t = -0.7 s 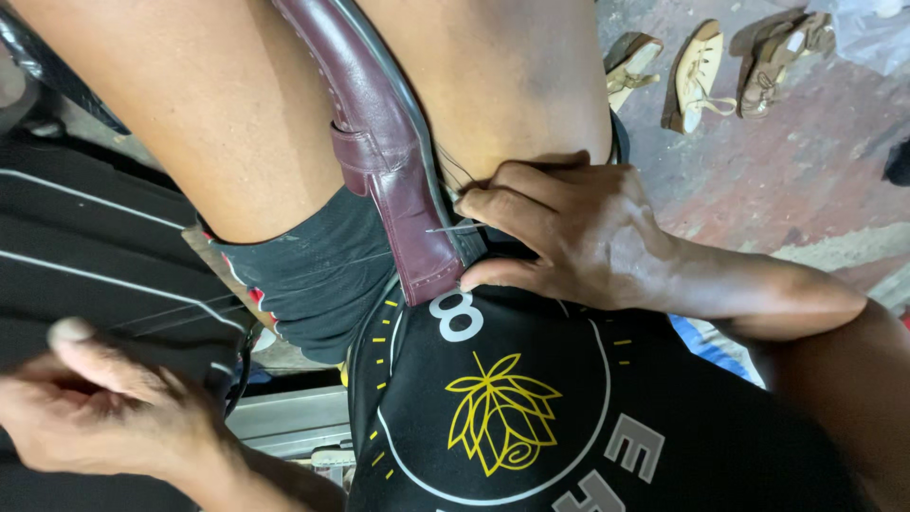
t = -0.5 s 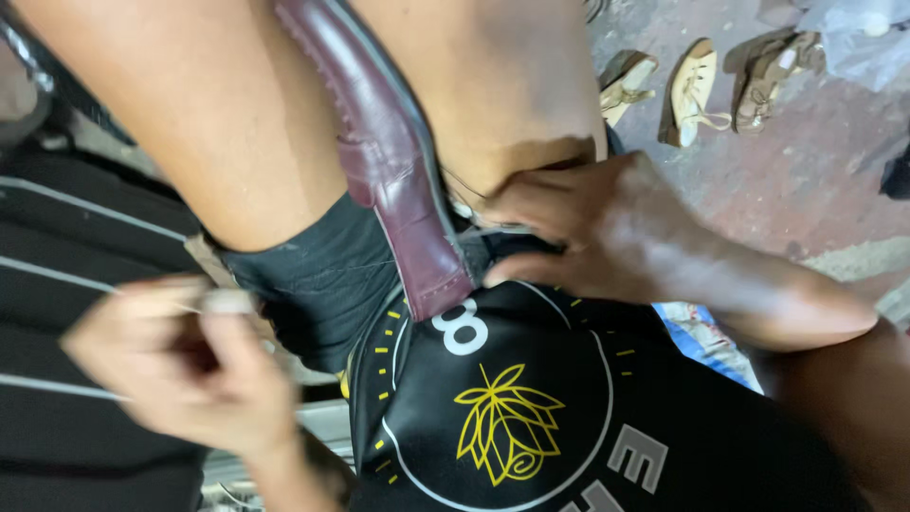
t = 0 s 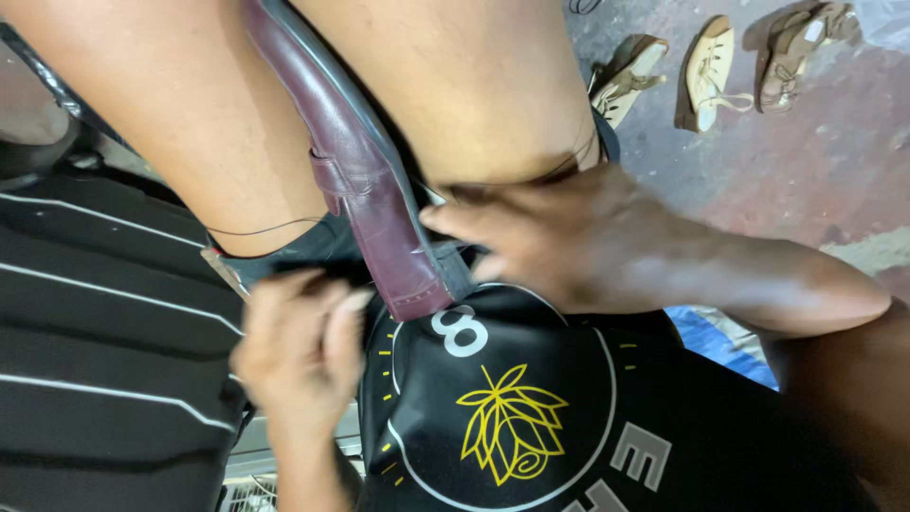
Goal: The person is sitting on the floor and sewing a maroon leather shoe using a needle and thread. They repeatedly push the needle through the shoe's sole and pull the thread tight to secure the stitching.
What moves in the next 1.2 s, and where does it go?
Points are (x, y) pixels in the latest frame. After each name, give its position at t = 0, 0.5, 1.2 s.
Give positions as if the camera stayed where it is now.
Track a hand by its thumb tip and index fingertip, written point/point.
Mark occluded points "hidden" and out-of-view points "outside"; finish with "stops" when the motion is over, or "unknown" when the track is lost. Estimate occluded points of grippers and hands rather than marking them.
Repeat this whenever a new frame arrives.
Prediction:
black thread: (547, 174) (506, 137) (509, 143)
left hand: (350, 293)/(333, 296) (296, 262)/(267, 253) (403, 273)/(369, 226)
right hand: (491, 271)/(448, 209) (571, 150)/(546, 116) (515, 255)/(477, 226)

